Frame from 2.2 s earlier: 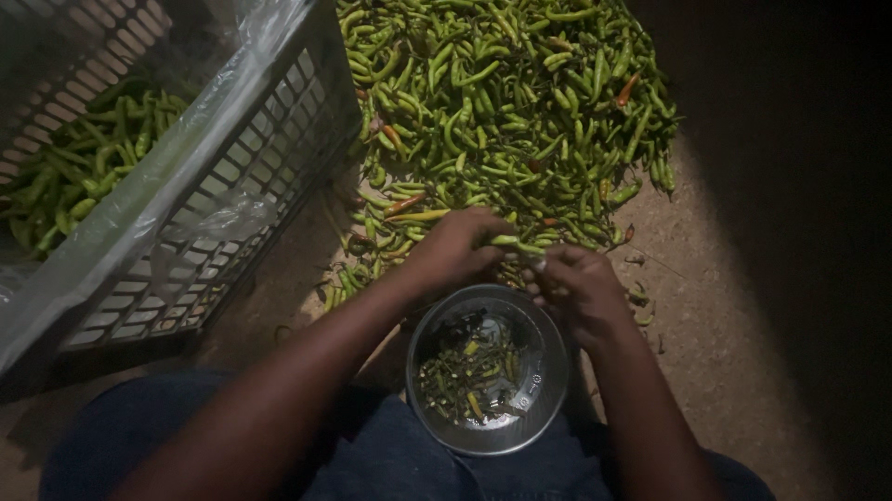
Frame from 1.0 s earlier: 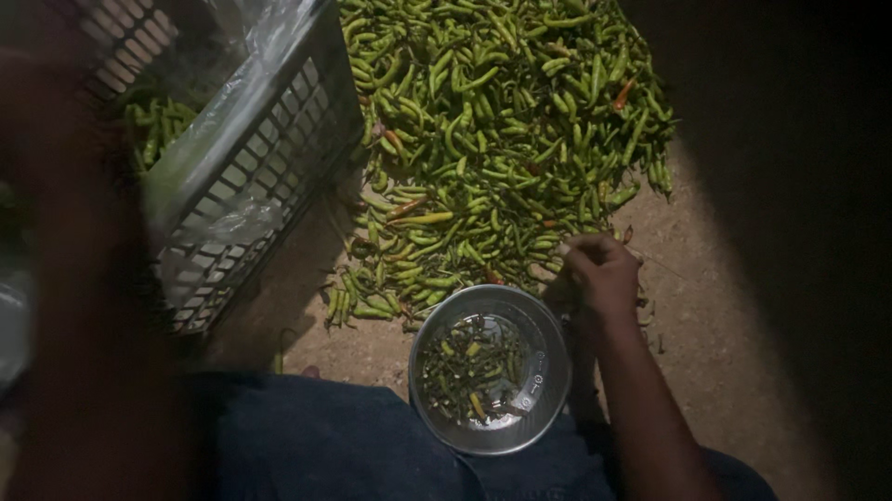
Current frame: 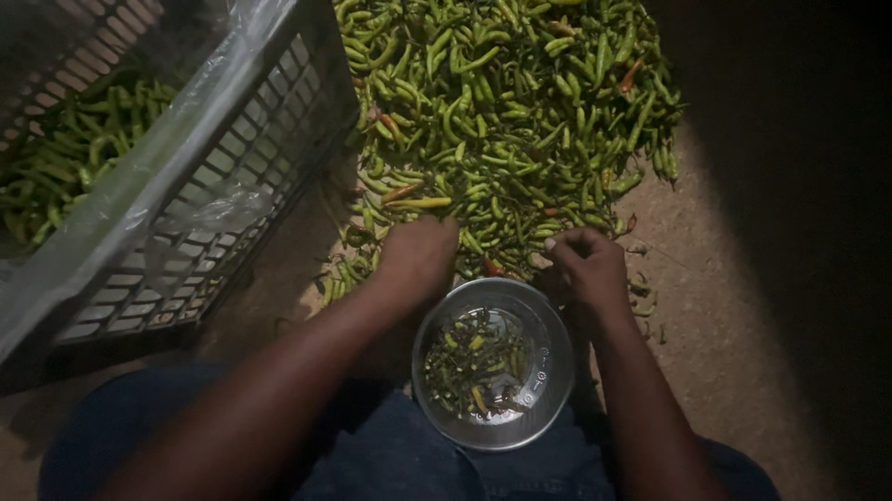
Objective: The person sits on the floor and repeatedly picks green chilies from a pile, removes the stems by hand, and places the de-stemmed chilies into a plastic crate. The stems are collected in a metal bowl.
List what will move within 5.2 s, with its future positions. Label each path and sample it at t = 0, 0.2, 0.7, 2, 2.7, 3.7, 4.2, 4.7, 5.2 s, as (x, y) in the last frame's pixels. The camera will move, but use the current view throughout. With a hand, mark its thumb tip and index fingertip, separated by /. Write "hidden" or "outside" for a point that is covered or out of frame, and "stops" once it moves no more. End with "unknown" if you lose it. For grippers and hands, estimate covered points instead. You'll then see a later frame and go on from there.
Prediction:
handful of green chilies: hidden hidden (513, 215) hidden hidden (494, 237) (502, 253) (496, 219) (493, 213)
long green chili: hidden hidden hidden (540, 233) (514, 257) hidden hidden hidden hidden
left hand: (441, 257)/(441, 240) (441, 251)/(436, 248) (512, 231)/(512, 220) (498, 201)/(483, 200) (517, 271)/(508, 261) (492, 256)/(493, 228) (501, 271)/(504, 249) (503, 231)/(500, 213) (500, 231)/(499, 223)
right hand: (551, 243)/(553, 245) (550, 242)/(553, 243) (542, 242)/(539, 226) (570, 228)/(556, 221) (544, 246)/(552, 253) (527, 251)/(524, 234) (523, 259)/(530, 257) (612, 263)/(641, 263) (560, 280)/(578, 256)

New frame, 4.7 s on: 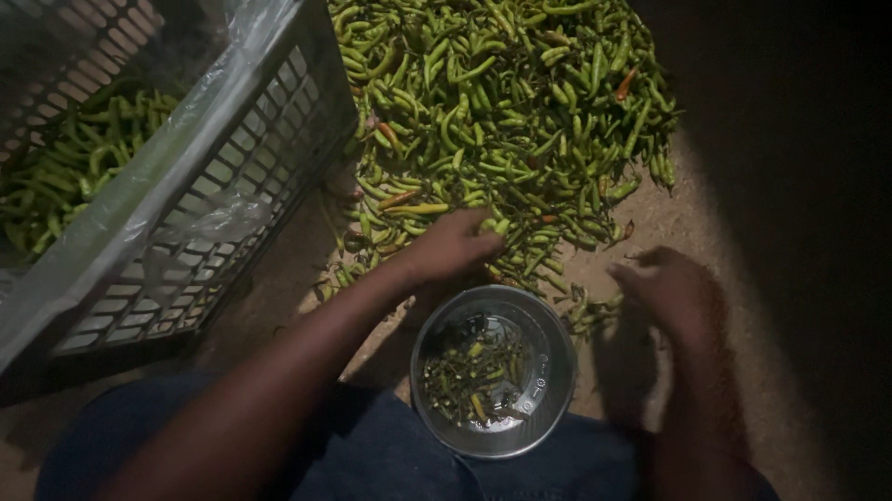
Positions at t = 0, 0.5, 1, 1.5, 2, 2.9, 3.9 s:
handful of green chilies: (495, 225) (491, 220) (479, 214) (498, 237) (496, 249) (497, 249) (478, 212)
left hand: (501, 238)/(498, 219) (499, 238)/(498, 230) (496, 235)/(490, 210) (520, 261)/(516, 245) (513, 268)/(505, 257) (519, 265)/(509, 262) (504, 227)/(509, 213)
right hand: (610, 269)/(639, 269) (559, 286)/(576, 262) (579, 234)/(570, 225) (546, 258)/(543, 248) (552, 248)/(555, 243) (538, 256)/(537, 251) (516, 272)/(511, 258)

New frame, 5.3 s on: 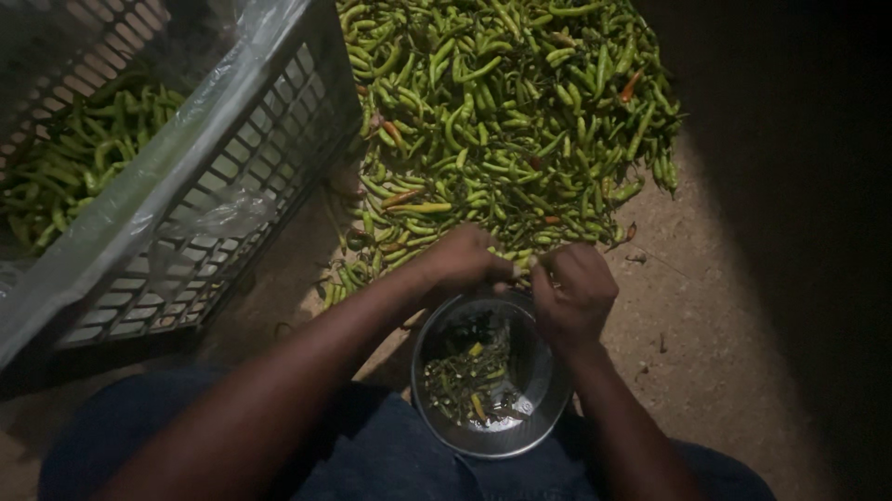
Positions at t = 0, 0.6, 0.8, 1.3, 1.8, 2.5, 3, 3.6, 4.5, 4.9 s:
handful of green chilies: (498, 253) (482, 234) (477, 228) (492, 242) (492, 245) (488, 234) (498, 256) (495, 236) (485, 229) (487, 229)
left hand: (511, 274)/(502, 281) (502, 231)/(503, 236) (505, 235)/(501, 243) (515, 257)/(514, 253) (510, 266)/(504, 268) (507, 251)/(510, 246) (525, 277)/(514, 277) (510, 243)/(513, 252) (510, 246)/(512, 239) (515, 244)/(510, 242)
right hand: (548, 260)/(554, 263) (519, 272)/(523, 253) (524, 270)/(528, 253) (536, 252)/(532, 249) (568, 240)/(578, 242) (543, 261)/(546, 253) (533, 256)/(533, 254) (543, 256)/(555, 253) (519, 262)/(524, 248) (536, 249)/(537, 239)

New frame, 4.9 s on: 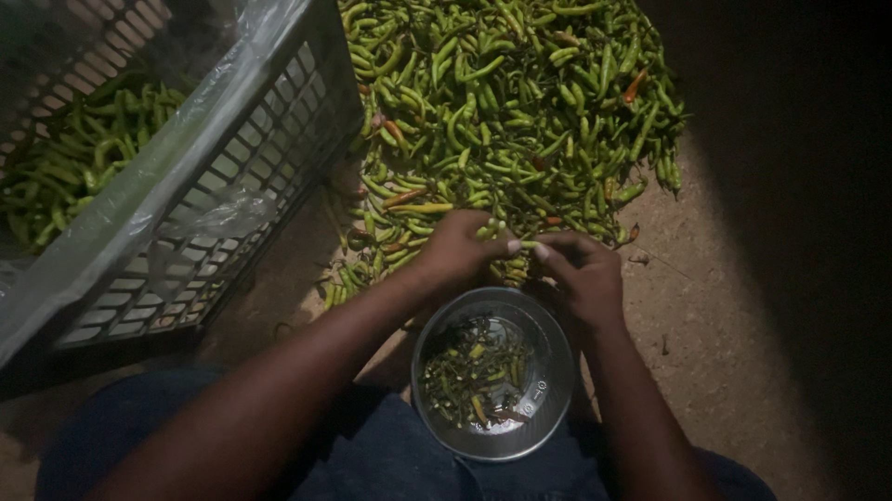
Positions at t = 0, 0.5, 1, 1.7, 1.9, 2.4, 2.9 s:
handful of green chilies: (489, 230) (497, 238) (489, 223) (477, 202) (475, 211) (497, 235) (499, 252)
left hand: (517, 245)/(512, 243) (517, 257)/(511, 255) (470, 245)/(466, 226) (494, 201)/(493, 222) (500, 221)/(498, 227) (525, 251)/(524, 246) (519, 278)/(507, 264)
right hand: (538, 250)/(539, 240) (538, 253)/(533, 252) (555, 248)/(555, 243) (548, 292)/(562, 283) (547, 261)/(554, 261) (532, 258)/(532, 257) (535, 267)/(530, 259)

